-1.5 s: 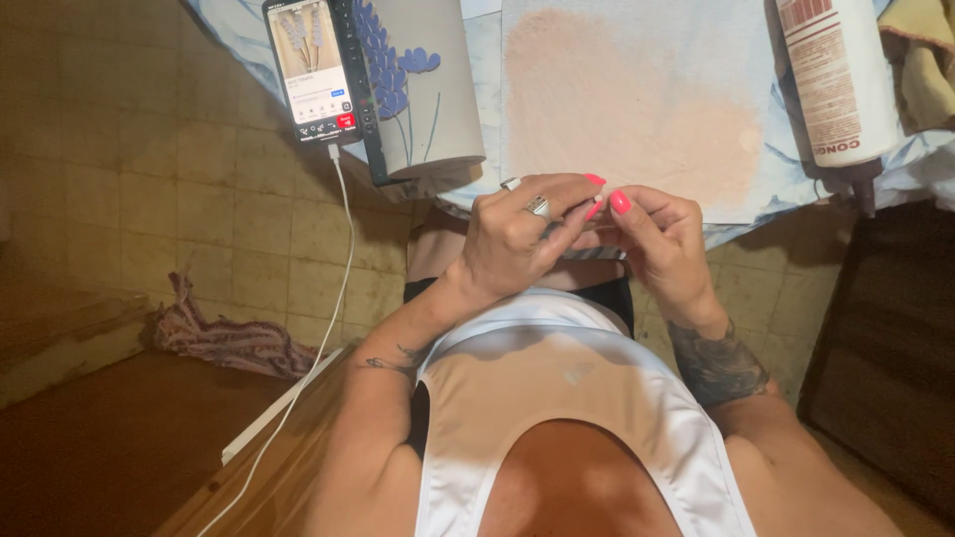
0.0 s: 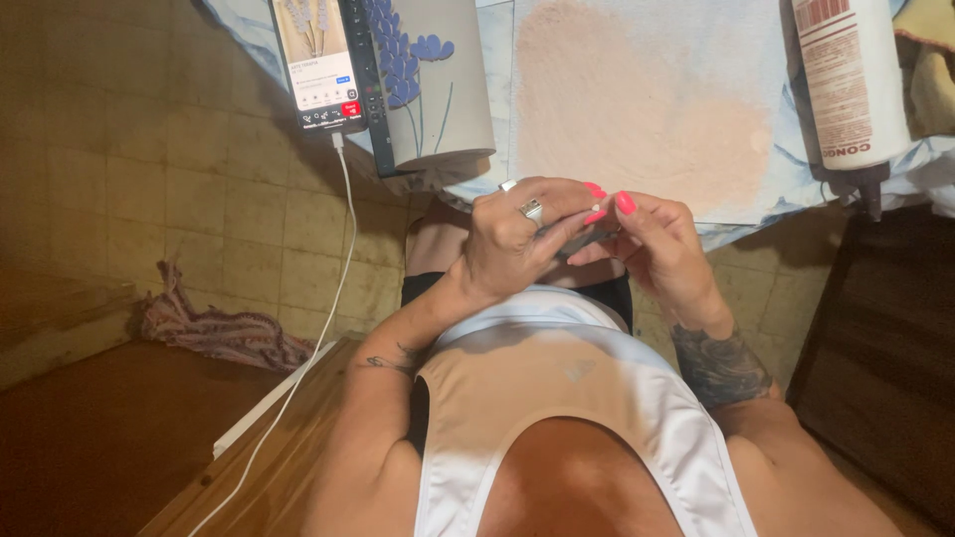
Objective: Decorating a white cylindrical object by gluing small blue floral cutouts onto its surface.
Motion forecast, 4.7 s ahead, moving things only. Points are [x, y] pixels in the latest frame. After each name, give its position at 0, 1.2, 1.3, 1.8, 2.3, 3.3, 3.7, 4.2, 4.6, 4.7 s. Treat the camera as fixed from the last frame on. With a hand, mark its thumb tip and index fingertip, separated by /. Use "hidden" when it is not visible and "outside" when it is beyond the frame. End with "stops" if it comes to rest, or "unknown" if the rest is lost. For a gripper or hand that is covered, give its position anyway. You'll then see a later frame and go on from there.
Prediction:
white glue bottle with brown nozzle: [851, 82] [862, 174] [859, 167] [863, 160] [863, 170] [942, 83] [861, 37] [866, 51] stops
small blue petal cutout: [597, 206] [617, 215] [617, 212] [620, 211] [623, 212] [629, 235] [590, 187] [579, 168] [570, 167] [570, 166]
left hand: [593, 209]/[599, 204] [617, 211]/[605, 210] [610, 209]/[606, 208] [610, 207]/[611, 207] [620, 210]/[612, 209] [626, 239]/[621, 235] [579, 196]/[607, 195] [567, 176]/[599, 161] [564, 169]/[602, 142] [564, 168]/[601, 141]
right hand: [620, 198]/[587, 217] [849, 218]/[907, 134] [836, 206]/[908, 119] [832, 196]/[929, 123] [827, 201]/[949, 128] [872, 103]/outside [821, 98]/[918, 38] [590, 204]/[613, 193] [564, 178]/[583, 172] [562, 178]/[580, 169]

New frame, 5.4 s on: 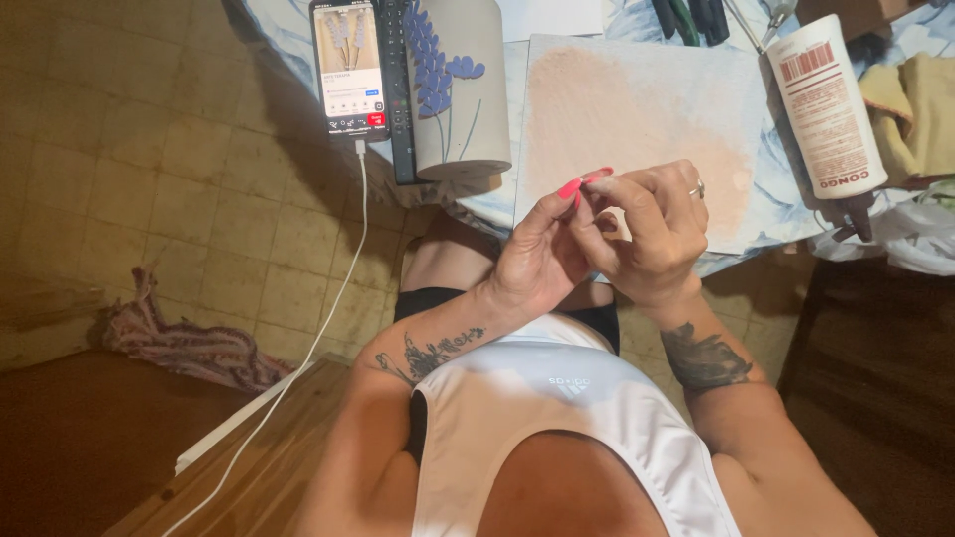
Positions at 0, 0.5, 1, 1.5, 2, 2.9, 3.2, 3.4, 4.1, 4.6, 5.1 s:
small blue petal cutout: [582, 183] [568, 162] [488, 41] [472, 50] [472, 54] [469, 48] [469, 45] [468, 47] [466, 39] [466, 43] [466, 47]
left hand: [569, 192]/[603, 174] [529, 193]/[585, 178] [429, 190]/[463, 170] [440, 150]/[464, 138] [445, 150]/[465, 139] [449, 150]/[469, 142] [450, 152]/[471, 143] stops
right hand: [582, 185]/[594, 184] [569, 164]/[584, 159] [490, 61]/[496, 42] [473, 57]/[481, 39] [473, 62]/[480, 42] [472, 50]/[475, 39] [483, 48]/[479, 44] [482, 48]/[481, 48] [480, 38]/[474, 37] [480, 45]/[475, 42] [483, 48]/[478, 49]

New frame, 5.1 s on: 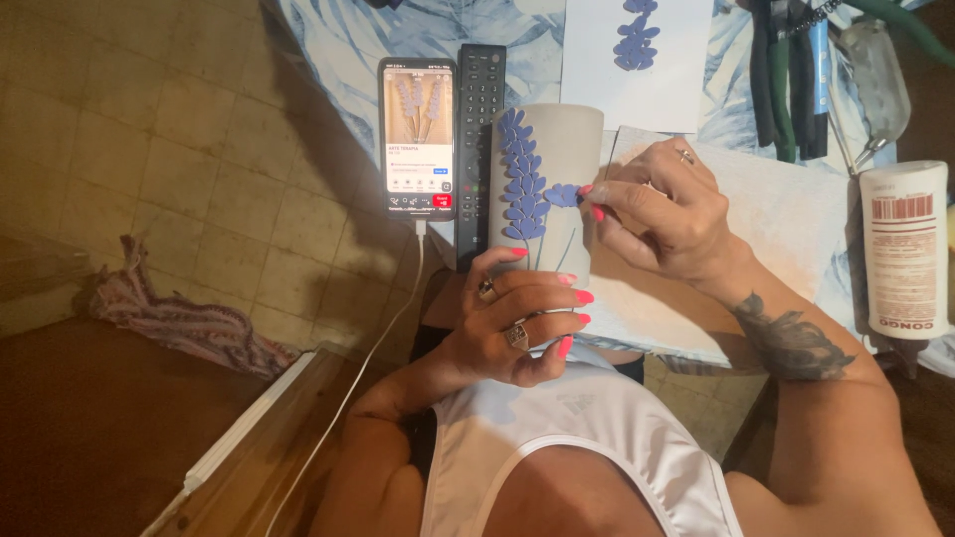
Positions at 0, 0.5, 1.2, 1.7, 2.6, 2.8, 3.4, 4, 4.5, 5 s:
left hand: [567, 343]/[582, 328] [568, 338]/[582, 327] [522, 332]/[519, 273] [607, 323]/[590, 228] [589, 302]/[600, 283] [595, 307]/[604, 285] [591, 300]/[601, 285] [587, 301]/[601, 288] [584, 304]/[601, 288] [583, 302]/[603, 280]
right hand: [599, 198]/[593, 199] [603, 202]/[597, 198] [667, 381]/[657, 379] [686, 395]/[674, 386] [663, 216]/[671, 219] [608, 189]/[618, 189] [596, 176]/[605, 165] [597, 184]/[609, 191] [610, 195]/[610, 187] [601, 193]/[630, 201]

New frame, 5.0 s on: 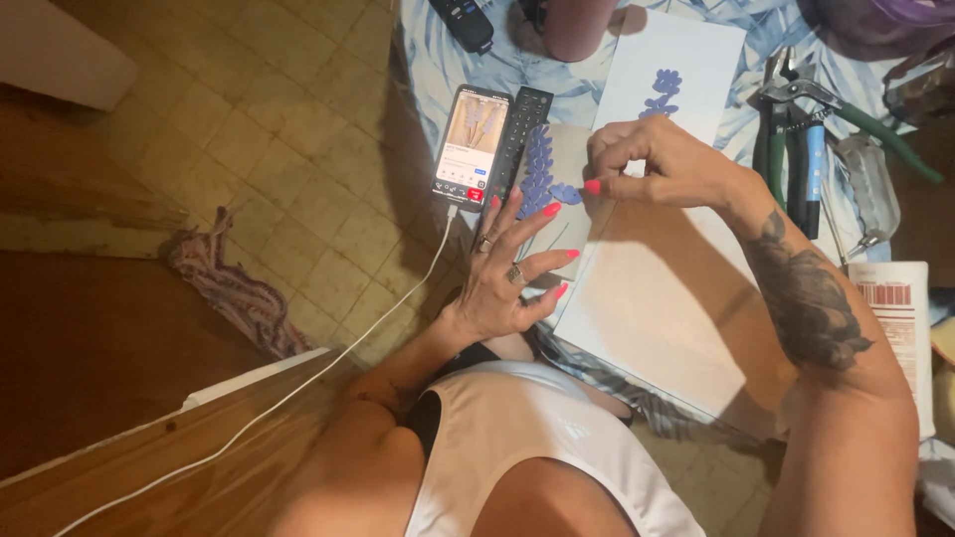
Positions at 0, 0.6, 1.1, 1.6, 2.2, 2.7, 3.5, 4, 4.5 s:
left hand: [560, 283]/[576, 257] [560, 287]/[578, 257] [560, 288]/[578, 257] [562, 288]/[578, 257] [561, 287]/[572, 257] [546, 301]/[553, 267] [540, 300]/[549, 269] stops
right hand: [588, 186]/[611, 200] [588, 189]/[612, 207] [585, 191]/[615, 208] [586, 193]/[612, 209] [716, 82]/[721, 106] [668, 143]/[659, 124] stops

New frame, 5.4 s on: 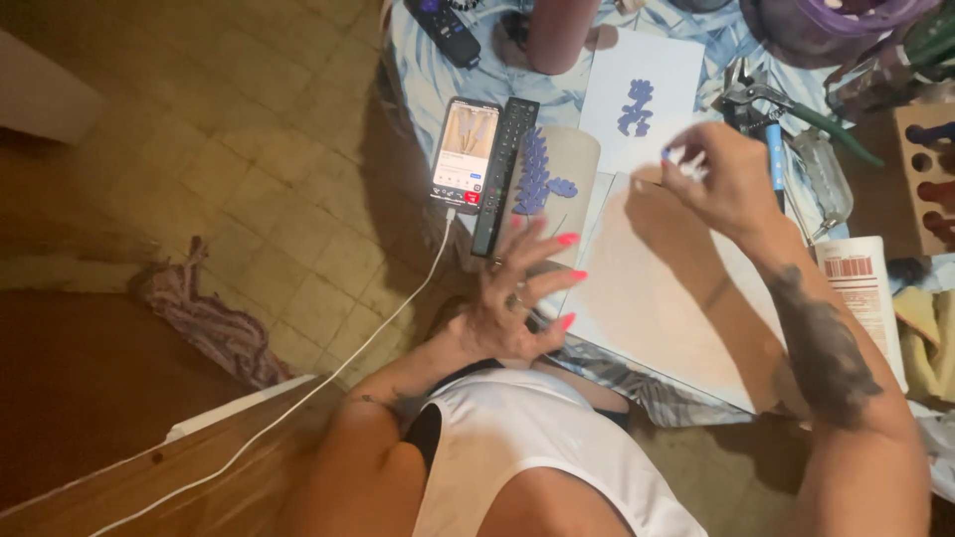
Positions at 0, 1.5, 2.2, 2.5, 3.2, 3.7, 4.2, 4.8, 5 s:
small blue petal cutout: [666, 154] [627, 289] [620, 295] [641, 299] [637, 303] [635, 306] [620, 314] [613, 318] [609, 315]
left hand: [572, 313]/[578, 281] [622, 297]/[630, 276] [617, 300]/[625, 283] [605, 335]/[611, 317] [582, 369]/[591, 344] [615, 362]/[626, 312] [616, 339]/[638, 288] [606, 326]/[629, 308] [602, 321]/[623, 306]
right hand: [668, 164]/[676, 155] [664, 274]/[672, 266] [643, 284]/[618, 289] [648, 291]/[633, 298] [620, 326]/[629, 323] [646, 303]/[636, 312] [633, 312]/[612, 321] [627, 312]/[605, 328] [627, 313]/[600, 332]

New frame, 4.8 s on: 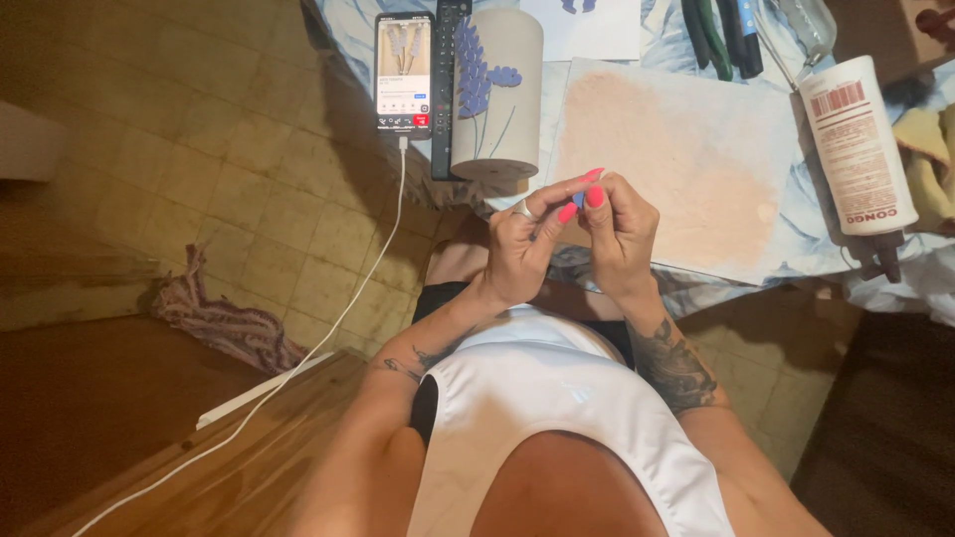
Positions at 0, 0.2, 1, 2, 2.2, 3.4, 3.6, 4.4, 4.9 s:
small blue petal cutout: [579, 198] [575, 197] [571, 196] [584, 206] [583, 205] [578, 200] [581, 204] [596, 219] [587, 221]
left hand: [571, 207]/[592, 182] [565, 201]/[585, 181] [551, 220]/[560, 191] [572, 237]/[565, 198] [563, 200]/[571, 188] [564, 247]/[564, 220] [567, 262]/[575, 240] [575, 236]/[583, 203] [577, 237]/[590, 210]
right hand: [593, 188]/[577, 215] [593, 190]/[573, 222] [580, 193]/[575, 214] [592, 216]/[601, 215] [583, 213]/[570, 235] [579, 192]/[588, 202] [565, 176]/[583, 182] [607, 211]/[596, 231] [598, 215]/[579, 230]

